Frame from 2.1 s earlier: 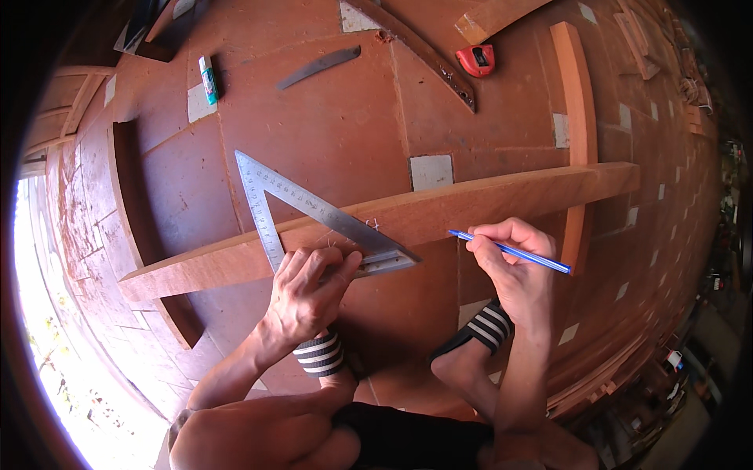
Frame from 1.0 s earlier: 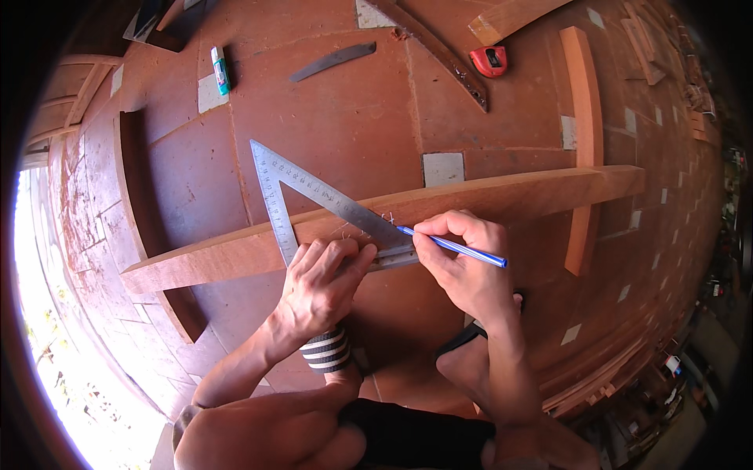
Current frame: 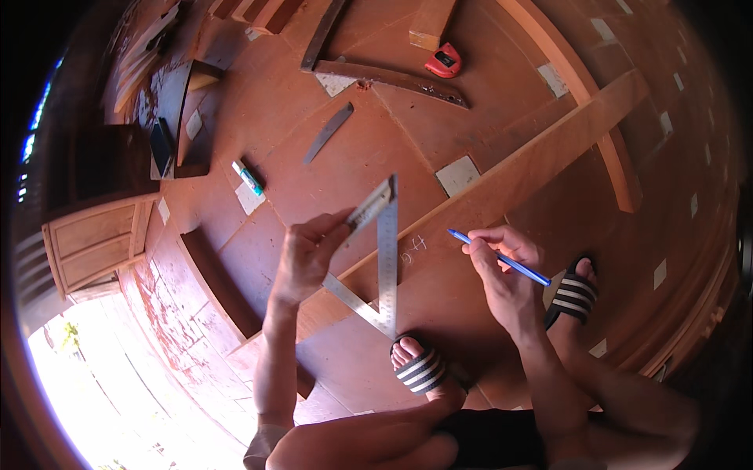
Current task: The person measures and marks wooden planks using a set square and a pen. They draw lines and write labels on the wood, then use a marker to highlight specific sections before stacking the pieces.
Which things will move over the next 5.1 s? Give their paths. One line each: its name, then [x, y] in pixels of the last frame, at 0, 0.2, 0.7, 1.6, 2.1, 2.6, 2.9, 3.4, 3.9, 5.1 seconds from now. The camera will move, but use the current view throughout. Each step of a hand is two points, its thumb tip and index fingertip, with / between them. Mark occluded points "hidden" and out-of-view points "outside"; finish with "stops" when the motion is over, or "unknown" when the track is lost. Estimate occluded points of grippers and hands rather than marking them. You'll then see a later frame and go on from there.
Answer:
metal triangular set square: [367, 258] [385, 276] [391, 271] [395, 270] [394, 271] [393, 270] [395, 269] [396, 270] [395, 271] [361, 325]
blue ballpoint pen: [499, 256] [483, 270] [471, 267] [468, 263] [464, 275] [493, 269] [490, 270] [481, 275] [470, 278] [370, 324]
left hand: [342, 227]/[350, 211] [371, 248]/[377, 227] [382, 256]/[383, 226] [386, 254]/[386, 225] [385, 254]/[386, 225] [385, 250]/[385, 222] [387, 246]/[387, 218] [389, 246]/[390, 216] [390, 246]/[392, 217] [352, 342]/[356, 338]
right hand: [471, 243]/[469, 242] [458, 251]/[459, 246] [447, 249]/[450, 239] [444, 252]/[448, 238] [440, 263]/[446, 251] [465, 256]/[466, 247] [464, 257]/[465, 250] [456, 262]/[456, 256] [444, 266]/[448, 255] [362, 333]/[349, 312]

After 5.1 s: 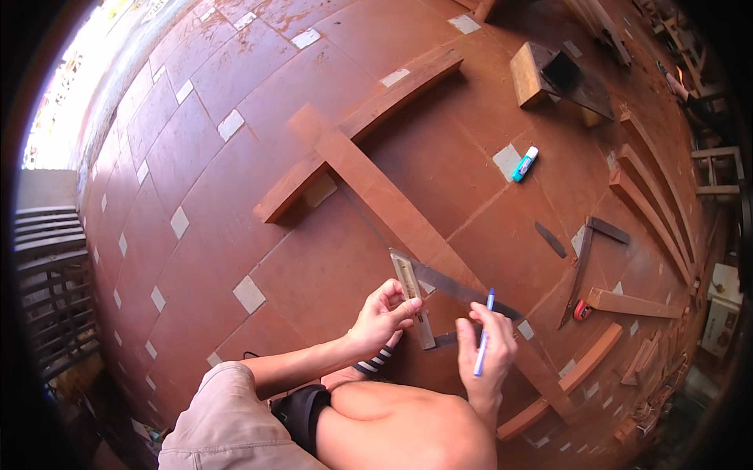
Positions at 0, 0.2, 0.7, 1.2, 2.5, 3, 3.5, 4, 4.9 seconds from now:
metal triangular set square: [445, 305] [448, 274] [462, 268] [454, 272] stops
blue ballpoint pen: [485, 333] [455, 316] [471, 313] [478, 243] [461, 230] [482, 224] [524, 229] [526, 234] [473, 233]
left hand: [420, 297]/[417, 296] [418, 279]/[415, 278] [443, 301]/[449, 291] [441, 305]/[458, 293] [443, 306]/[456, 293] [441, 306]/[451, 297] [434, 305]/[449, 294] [428, 310]/[447, 294] [431, 310]/[449, 295]
right hand: [467, 324]/[480, 308] [427, 319]/[448, 295] [454, 308]/[464, 292] [452, 235]/[450, 235] [434, 233]/[442, 234] [454, 227]/[459, 231] [495, 224]/[497, 230] [497, 228]/[499, 230] [445, 233]/[449, 234]

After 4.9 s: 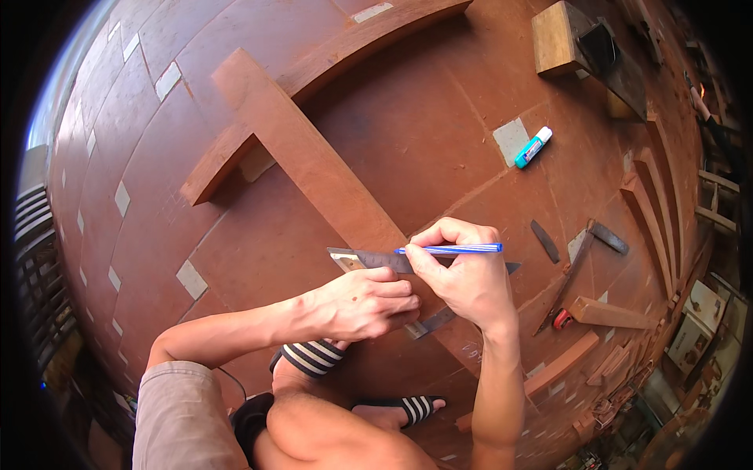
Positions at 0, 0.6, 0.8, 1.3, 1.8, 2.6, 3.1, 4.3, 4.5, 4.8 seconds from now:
metal triangular set square: [420, 284] [421, 283] [439, 302] [456, 297] [426, 293] [420, 294] stops
blue ballpoint pen: [451, 249] [499, 270] [546, 329] [533, 318] [484, 309] [483, 318] [368, 291] [358, 298] [357, 305] [337, 337]
left hand: [388, 329]/[411, 312] [392, 320]/[409, 310] [415, 339]/[431, 324] [498, 280]/[501, 270] [437, 275]/[452, 260] [434, 278]/[451, 265] stops
right hand: [412, 245]/[418, 246] [463, 259]/[467, 259] [526, 296]/[523, 272] [496, 288]/[511, 271] [451, 292]/[465, 278] [462, 295]/[480, 278] [356, 263]/[360, 252] [354, 275]/[359, 273] [350, 283]/[358, 268] [324, 318]/[334, 295]

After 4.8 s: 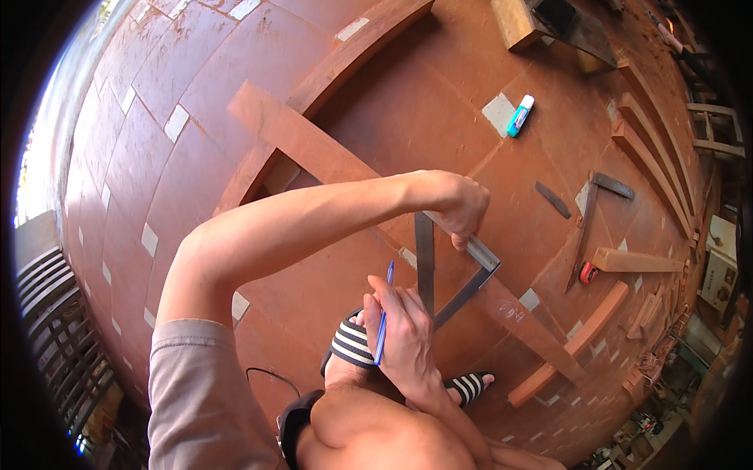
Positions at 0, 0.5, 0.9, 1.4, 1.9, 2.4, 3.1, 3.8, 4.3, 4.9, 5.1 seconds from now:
metal triangular set square: [448, 266] [445, 263] [444, 262] [444, 262] [445, 261] [445, 263] [444, 264] [451, 263] [455, 256] [187, 87] [202, 106]
blue ballpoint pen: [384, 315] [393, 320] [399, 320] [405, 309] [404, 301] [405, 287] [412, 304] [415, 286] [417, 310] [503, 338] [526, 366]
left hand: [455, 251]/[467, 236] [454, 247]/[468, 234] [454, 245]/[467, 232] [454, 244]/[468, 231] [454, 243]/[468, 232] [453, 245]/[468, 232] [455, 244]/[467, 232] [453, 245]/[467, 233] [460, 243]/[472, 228] [189, 105]/[188, 118] [191, 123]/[188, 129]
right hand: [369, 299]/[374, 277] [378, 302]/[382, 283] [384, 302]/[390, 281] [392, 289]/[397, 270] [392, 279]/[397, 261] [393, 264]/[396, 246] [400, 282]/[400, 272] [404, 256]/[401, 243] [394, 289]/[402, 280] [485, 336]/[488, 318] [516, 368]/[524, 360]

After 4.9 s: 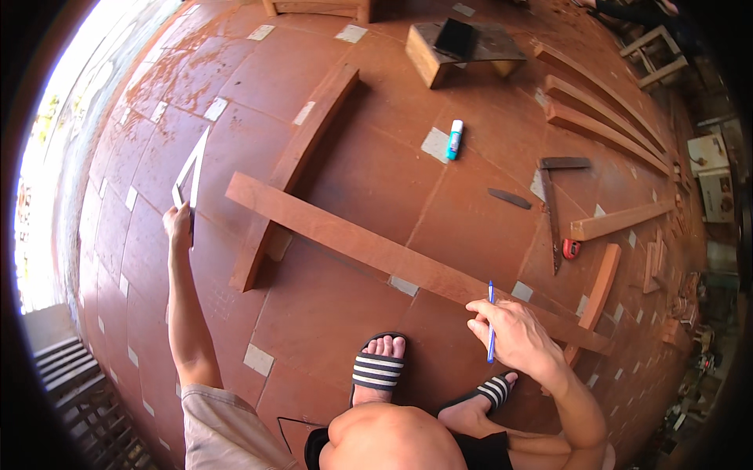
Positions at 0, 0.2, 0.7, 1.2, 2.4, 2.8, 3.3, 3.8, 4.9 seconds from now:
metal triangular set square: [192, 182] [201, 197] [210, 205] stops
blue ballpoint pen: [491, 322] [527, 342] [614, 349] [516, 313] [568, 368] [514, 393] [433, 464] hidden [450, 446]
long wooden plank with white label: [447, 282] [447, 282] [447, 282] [441, 281] [561, 342] [584, 400] outside outside [565, 464]
left hand: [188, 199]/[189, 211] [191, 216]/[190, 221] [222, 179]/[219, 179] [236, 164]/[237, 160] [437, 154]/[429, 152] [509, 309]/[507, 298] [470, 442]/[464, 422] outside/[462, 457] [502, 432]/[512, 422]
right hand: [473, 324]/[472, 310] [517, 347]/[524, 339] [603, 347]/[609, 339] [498, 328]/[518, 295] [560, 371]/[571, 362] [538, 381]/[518, 386] [446, 452]/[442, 462] [335, 434]/[328, 440] [456, 452]/[467, 455]

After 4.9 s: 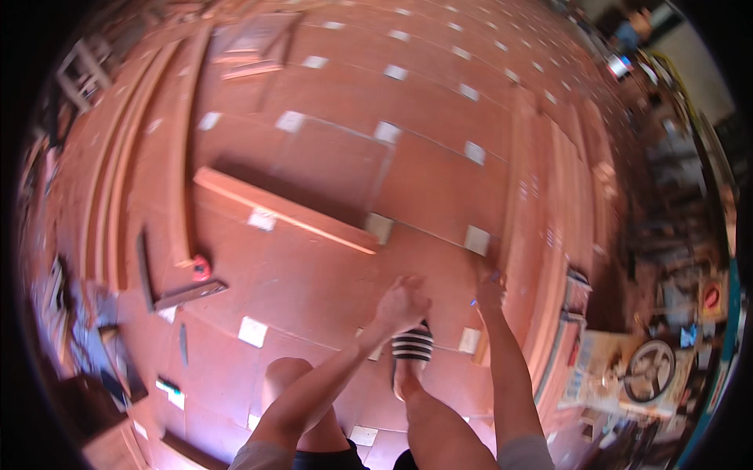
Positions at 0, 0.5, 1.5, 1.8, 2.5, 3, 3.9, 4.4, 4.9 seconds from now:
blue ballpoint pen: [475, 303] [433, 250] [296, 273] [276, 286] [224, 293] [159, 229] [184, 235] [197, 233] [201, 231]
long plain wooden plank: [182, 129] [182, 129] [177, 147] [156, 185] [140, 271] [149, 266] [150, 251] [156, 251] [158, 266]
left hand: [428, 301]/[422, 278] [362, 284]/[357, 260] [200, 260]/[205, 267] [189, 317]/[201, 321] [207, 422]/[230, 425] [219, 436]/[243, 437] [210, 442]/[227, 433] [229, 444]/[225, 441] [226, 450]/[230, 436]
right hand: [485, 293]/[491, 277] [420, 265]/[422, 240] [280, 287]/[281, 267] [263, 300]/[263, 281] [217, 311]/[216, 294] [152, 243]/[144, 228] [163, 234]/[182, 219] [177, 233]/[193, 221] [179, 237]/[194, 224]

